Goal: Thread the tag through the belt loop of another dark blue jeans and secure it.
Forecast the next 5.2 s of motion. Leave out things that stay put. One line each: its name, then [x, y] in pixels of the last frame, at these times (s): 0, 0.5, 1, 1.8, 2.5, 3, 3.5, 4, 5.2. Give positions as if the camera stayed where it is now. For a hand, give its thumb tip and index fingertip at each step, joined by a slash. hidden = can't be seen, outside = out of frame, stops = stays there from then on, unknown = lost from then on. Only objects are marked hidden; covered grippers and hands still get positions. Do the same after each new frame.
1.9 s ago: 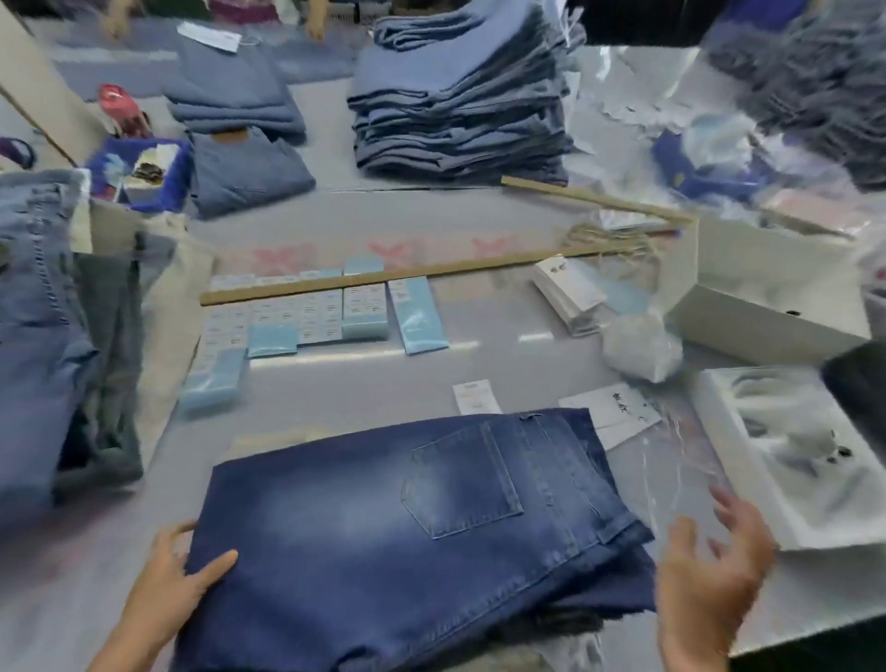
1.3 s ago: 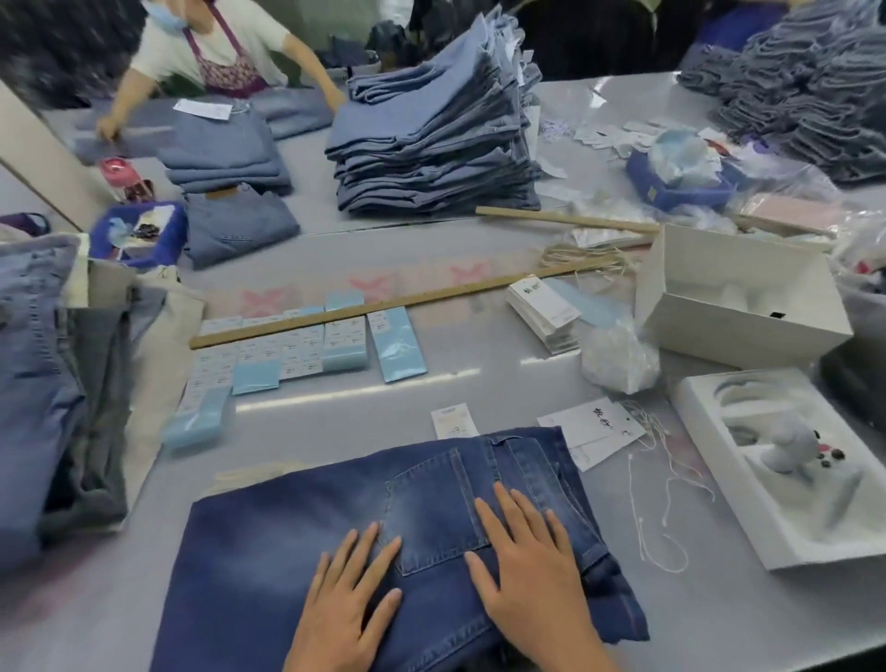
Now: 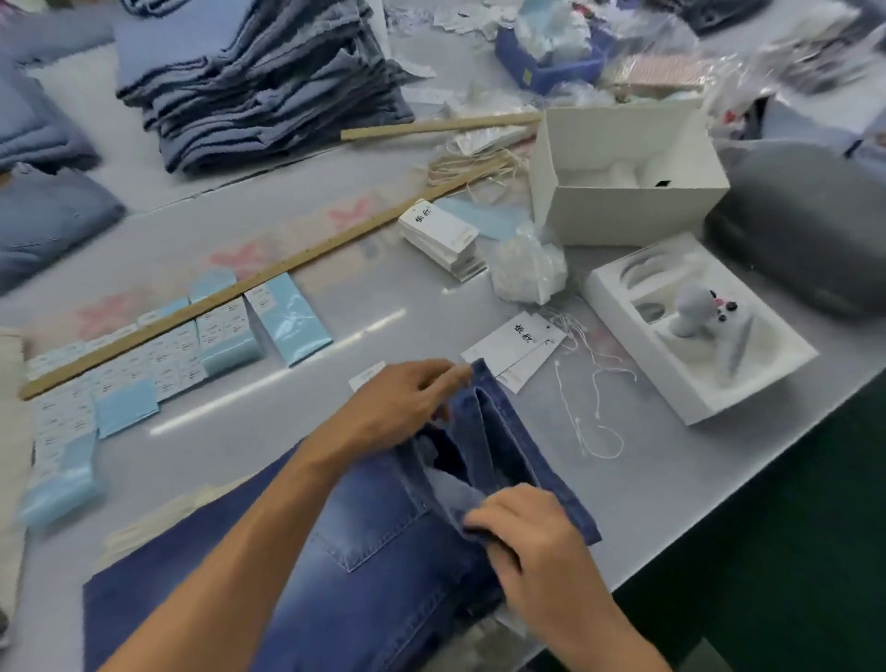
dark blue jeans: [346, 554] [352, 571] [343, 578] [338, 574] [346, 569] [215, 522] stops
left hand: [474, 368]/[471, 394] [453, 502]/[451, 499] [444, 496]/[438, 490] [431, 499]/[429, 485] [429, 509]/[435, 503] [363, 509]/[357, 467] [271, 479]/[270, 458] [230, 391]/[227, 372] [222, 394]/[222, 370]
right hand: [486, 536]/[469, 528] [514, 588]/[506, 599] [492, 595]/[465, 591] [463, 583]/[465, 576] [466, 601]/[469, 599] [480, 440]/[482, 383] [260, 375]/[253, 369] [235, 352]/[230, 346] [218, 357]/[214, 349]

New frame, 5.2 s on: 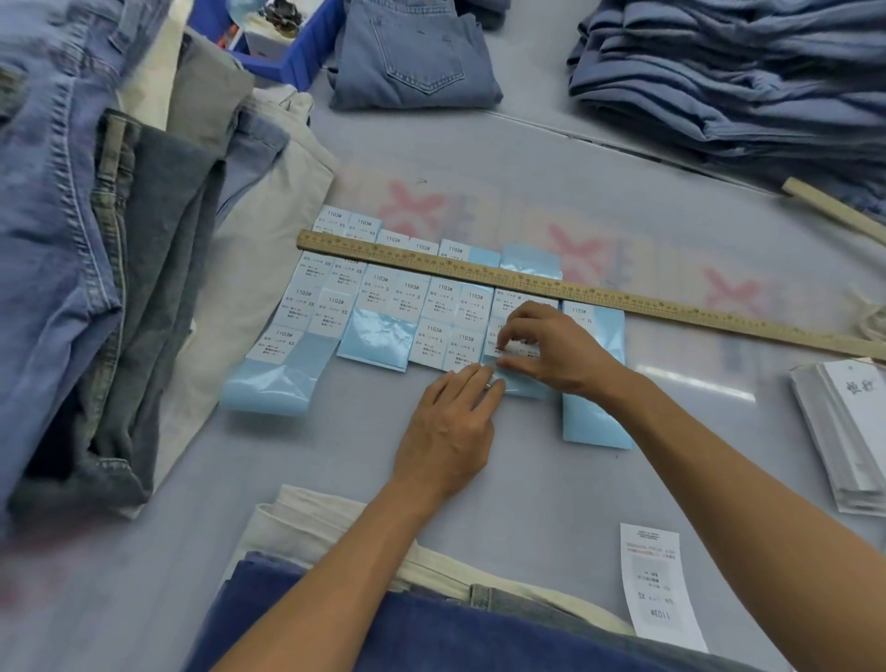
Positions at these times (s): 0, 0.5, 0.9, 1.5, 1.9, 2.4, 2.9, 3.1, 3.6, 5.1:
left hand: [475, 410]/[491, 379] [476, 409]/[492, 385] [476, 409]/[491, 383] [477, 407]/[490, 381] [478, 408]/[493, 378] [477, 401]/[492, 380] [501, 341]/[499, 361] [505, 342]/[507, 342] [494, 342]/[500, 337] [483, 344]/[496, 321]
right hand: [498, 361]/[500, 347] [489, 360]/[496, 347] [483, 360]/[488, 335] [510, 351]/[506, 338] [500, 365]/[501, 350] [498, 365]/[505, 322] [522, 351]/[520, 341] [521, 353]/[518, 343] [517, 347]/[520, 339] [517, 340]/[512, 341]

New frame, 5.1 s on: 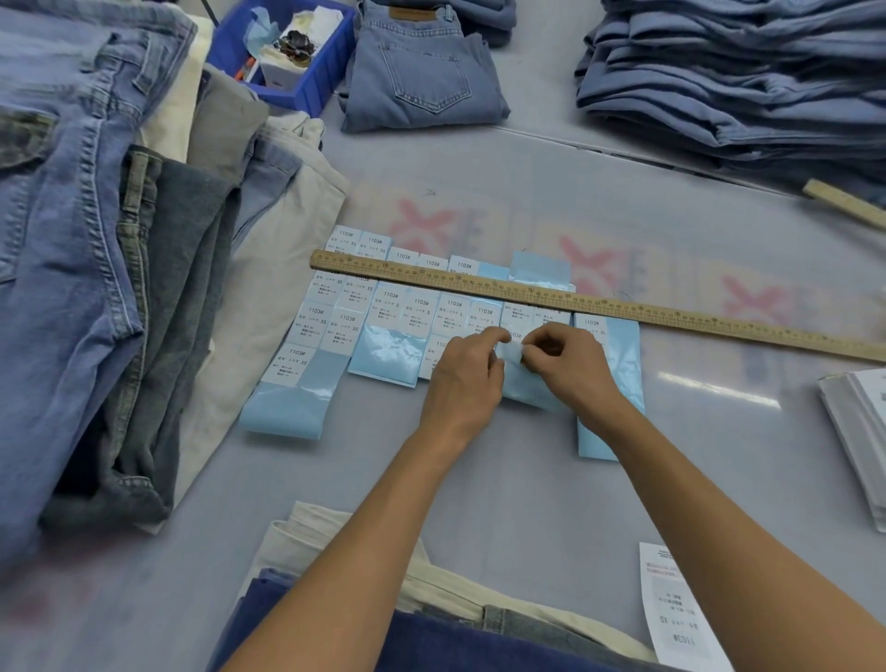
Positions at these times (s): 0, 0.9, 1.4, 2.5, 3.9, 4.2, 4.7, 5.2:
small size sticker: [512, 351] [675, 503] outside outside hidden hidden hidden outside
left hand: [494, 358]/[506, 335] [646, 441]/[649, 454] outside outside outside unknown
right hand: [528, 353]/[523, 355] [651, 502]/[666, 479] outside outside outside outside outside outside

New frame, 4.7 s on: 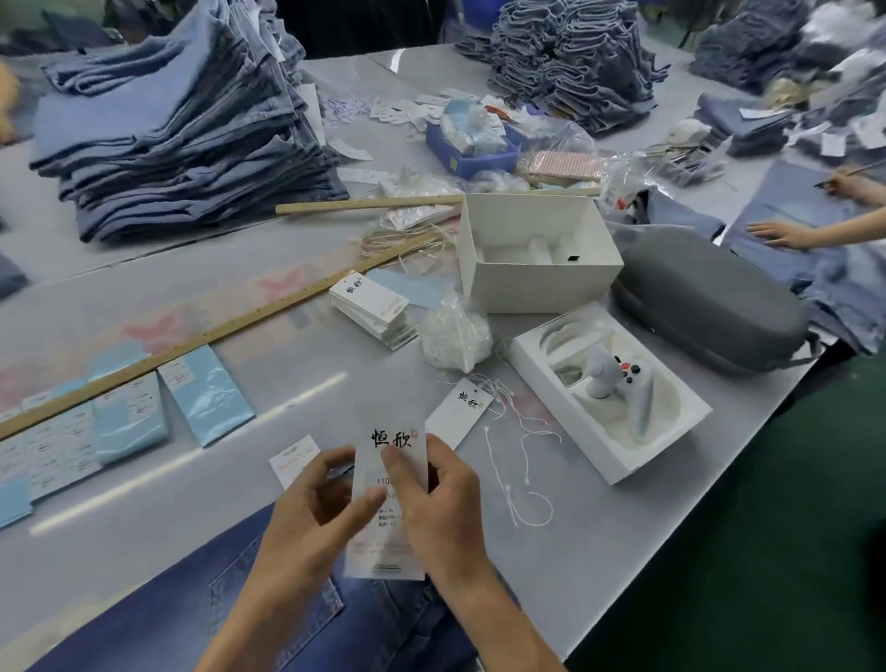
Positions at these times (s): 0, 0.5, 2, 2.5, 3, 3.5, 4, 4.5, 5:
dark blue jeans: [284, 603] [284, 603] [284, 603] [284, 603] [284, 603] [284, 603] [284, 603] [284, 603] [255, 628]
white hang tag: [388, 492] [407, 479] [400, 509] [408, 536] [392, 534] [388, 534] [394, 453] [421, 442] [435, 470]
small size sticker: [388, 504] [406, 488] [399, 519] [406, 542] [394, 546] [389, 545] hidden hidden hidden
white tag string: [494, 460] [490, 443] [397, 451] [375, 460] [360, 459] [342, 451] [344, 437] [415, 416] [343, 487]
left hand: [387, 489]/[375, 456] [387, 456]/[398, 454] [363, 462]/[363, 450] [378, 476]/[377, 464] [319, 457]/[327, 440] [334, 471]/[333, 446] [330, 439]/[333, 423] [357, 455]/[354, 433] [329, 468]/[321, 450]
right hand: [385, 445]/[382, 447] [500, 459]/[501, 456] [393, 444]/[391, 440] [379, 455]/[375, 459] [371, 462]/[368, 464] [367, 456]/[360, 434] [343, 448]/[342, 436] [413, 425]/[408, 415] [344, 481]/[345, 489]

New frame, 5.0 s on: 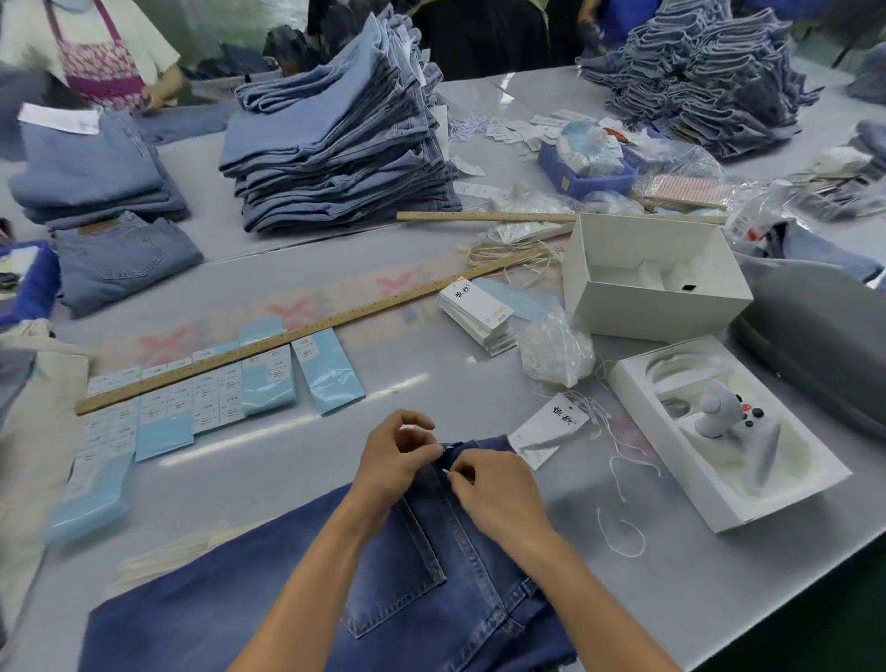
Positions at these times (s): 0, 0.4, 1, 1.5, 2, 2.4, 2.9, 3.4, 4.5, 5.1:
white hang tag: [541, 472] [546, 495] [546, 490] [519, 471] [454, 404] [442, 432] [473, 422] [473, 419] [492, 443] [492, 443]
white tag string: [448, 471] [430, 456] [425, 455] [461, 450] [412, 410] [395, 421] [424, 435] [442, 434] [457, 456] [455, 458]
left hand: [438, 451]/[433, 433] [423, 440]/[432, 437] [430, 450]/[433, 457] [405, 421]/[408, 432] [384, 367]/[389, 369] [355, 374]/[363, 375] [396, 400]/[402, 391] [434, 432]/[438, 420] [456, 455]/[452, 439] [454, 458]/[450, 438]
right hand: [452, 465]/[450, 473] [442, 456]/[433, 459] [446, 459]/[436, 458] [496, 468]/[493, 450] [475, 458]/[471, 423] [451, 434]/[440, 435] [471, 450]/[451, 447] [453, 455]/[449, 453] [462, 457]/[459, 454] [461, 460]/[456, 459]

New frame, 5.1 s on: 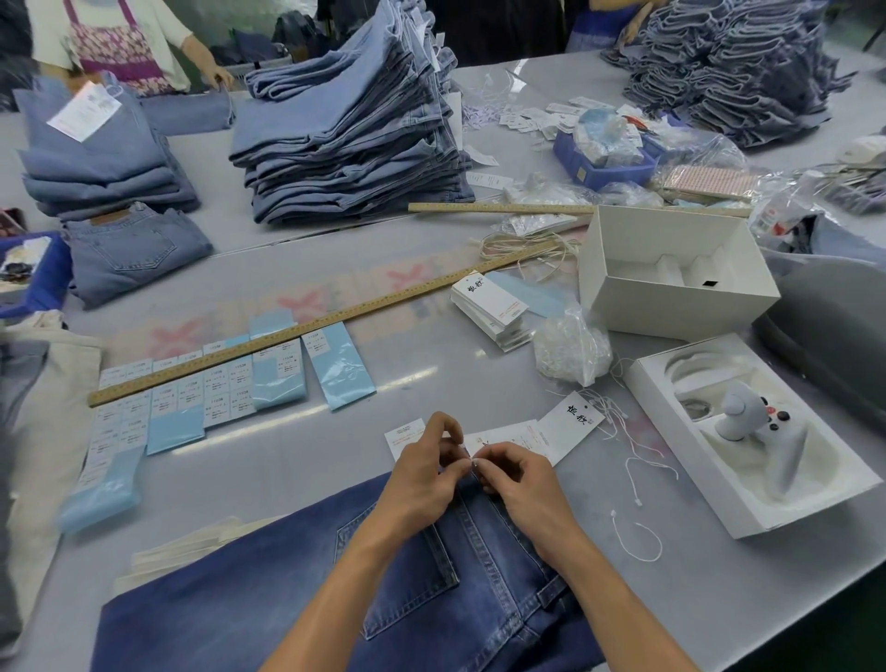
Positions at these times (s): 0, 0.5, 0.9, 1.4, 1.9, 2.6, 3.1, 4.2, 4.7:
light blue jeans with camouflage pocket flap: hidden hidden hidden hidden outside outside outside hidden [316, 622]
white tag string: [469, 459] [469, 460] [466, 460] [464, 461] [460, 477] hidden hidden hidden hidden
left hand: [468, 459]/[464, 439] [464, 464]/[464, 438] [470, 462]/[458, 436] [463, 465]/[469, 463] [361, 584]/[386, 567] [115, 669]/[127, 640] outside unknown
right hand: [476, 461]/[470, 461] [477, 465]/[469, 464] [471, 465]/[466, 467] [489, 470]/[465, 462] [504, 525]/[485, 499] [187, 606]/[192, 569] [60, 638]/[74, 613] unknown

